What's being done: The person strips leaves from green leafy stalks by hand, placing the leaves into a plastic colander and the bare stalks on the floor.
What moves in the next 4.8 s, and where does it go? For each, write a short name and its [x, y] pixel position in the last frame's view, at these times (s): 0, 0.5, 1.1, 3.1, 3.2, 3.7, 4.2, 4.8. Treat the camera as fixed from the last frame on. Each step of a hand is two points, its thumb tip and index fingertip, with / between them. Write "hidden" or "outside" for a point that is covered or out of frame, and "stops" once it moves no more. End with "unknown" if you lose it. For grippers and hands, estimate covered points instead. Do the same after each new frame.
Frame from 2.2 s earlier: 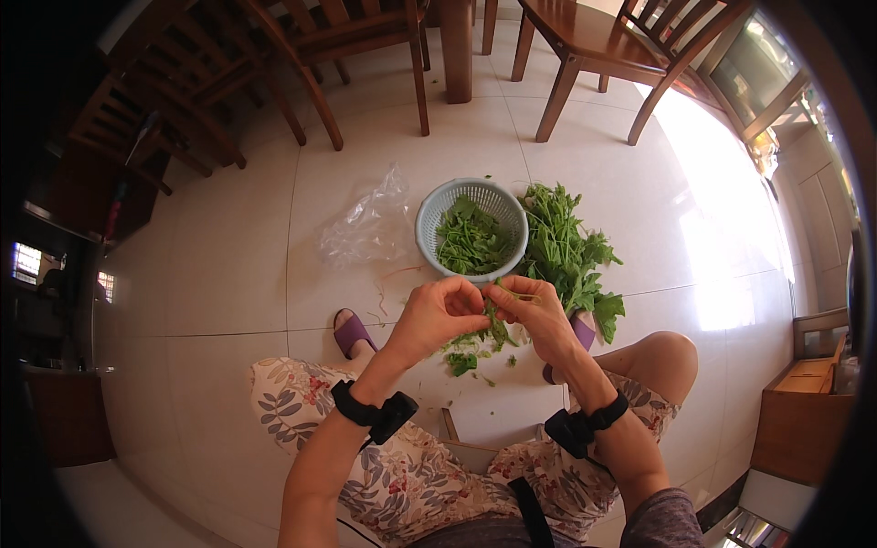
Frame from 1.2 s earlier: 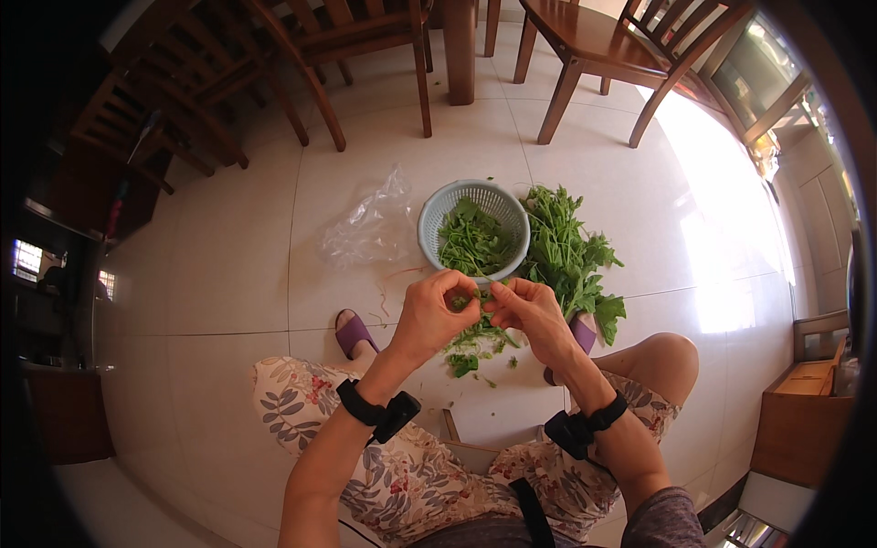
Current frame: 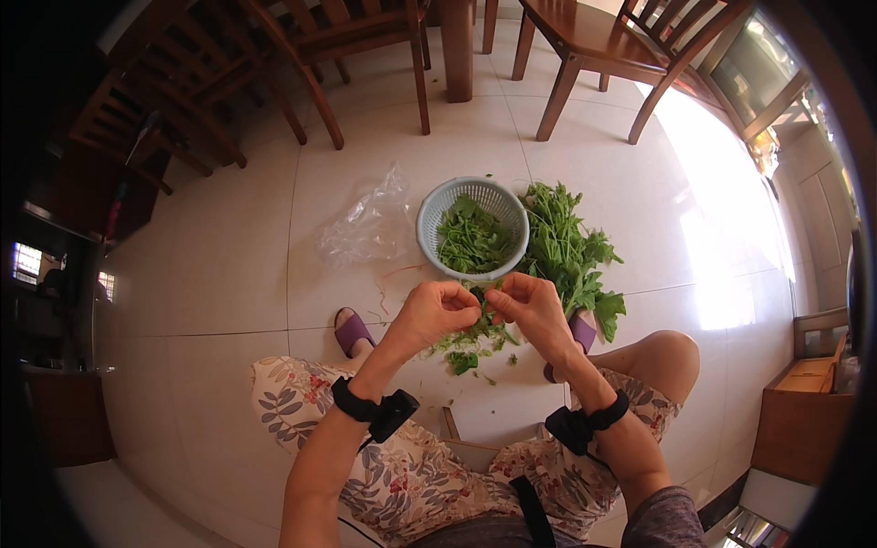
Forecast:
small green leafy stalk: [484, 300] [481, 300] [485, 298] [486, 295] [485, 295] [476, 279] [475, 283] [479, 289]
left hand: [474, 309]/[474, 309] [471, 313]/[471, 306] [475, 307]/[474, 297] [473, 309]/[479, 301] [474, 310]/[480, 301] [467, 288]/[461, 270] [464, 294]/[462, 274] [462, 288]/[471, 290]
right hand: [490, 293]/[495, 302] [489, 291]/[494, 301] [493, 287]/[496, 300] [496, 290]/[493, 284] stops

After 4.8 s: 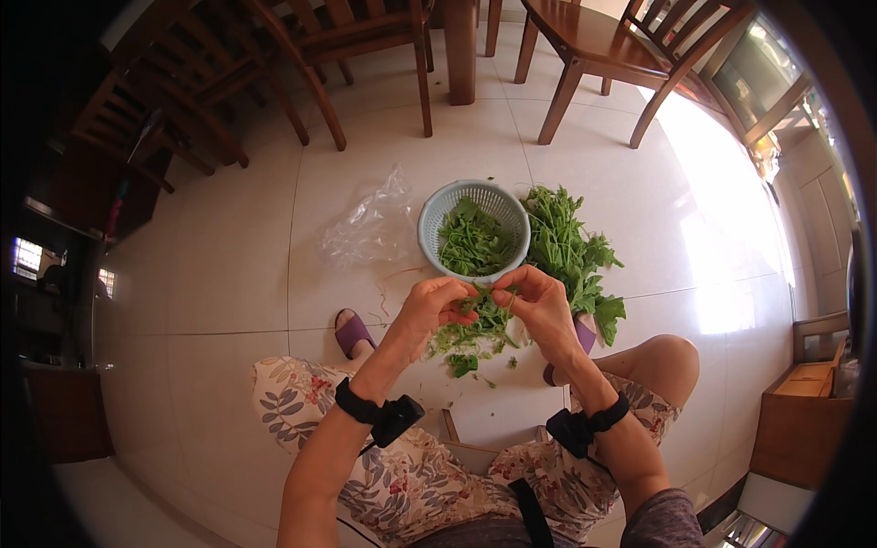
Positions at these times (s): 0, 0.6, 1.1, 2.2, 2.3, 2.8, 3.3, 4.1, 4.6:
left hand: [464, 290]/[473, 293] [469, 302]/[470, 297] [467, 298]/[476, 298] [473, 304]/[476, 305] stops

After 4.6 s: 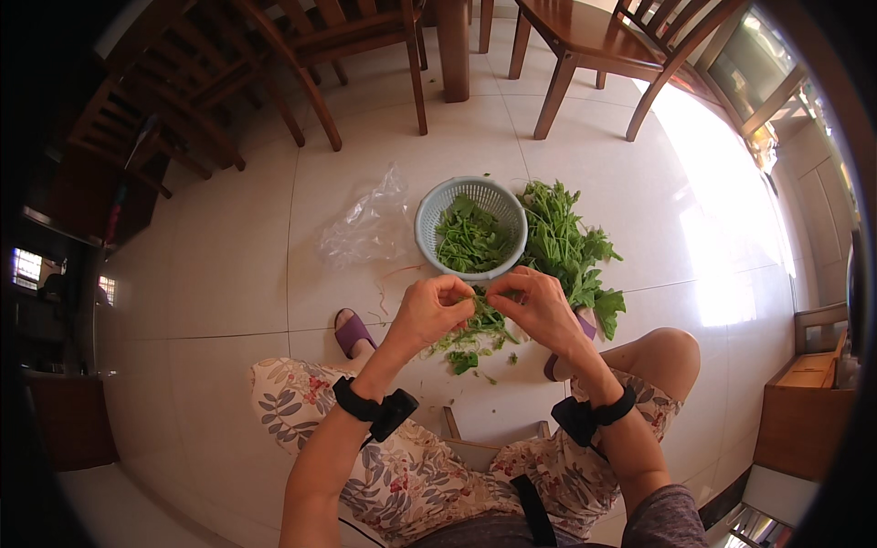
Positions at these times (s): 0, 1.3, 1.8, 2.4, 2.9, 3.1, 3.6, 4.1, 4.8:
left hand: [469, 304]/[471, 301] [471, 305]/[473, 298] [463, 302]/[467, 287] [464, 305]/[465, 288] [457, 297]/[452, 298] [452, 288]/[454, 282] [476, 313]/[474, 303] [472, 313]/[468, 306] [456, 302]/[448, 298]
right hand: [495, 301]/[494, 293] [494, 295]/[494, 309] [496, 290]/[496, 306] [494, 291]/[494, 310] [491, 293]/[495, 315] [494, 290]/[498, 316] [487, 306]/[495, 326] stops

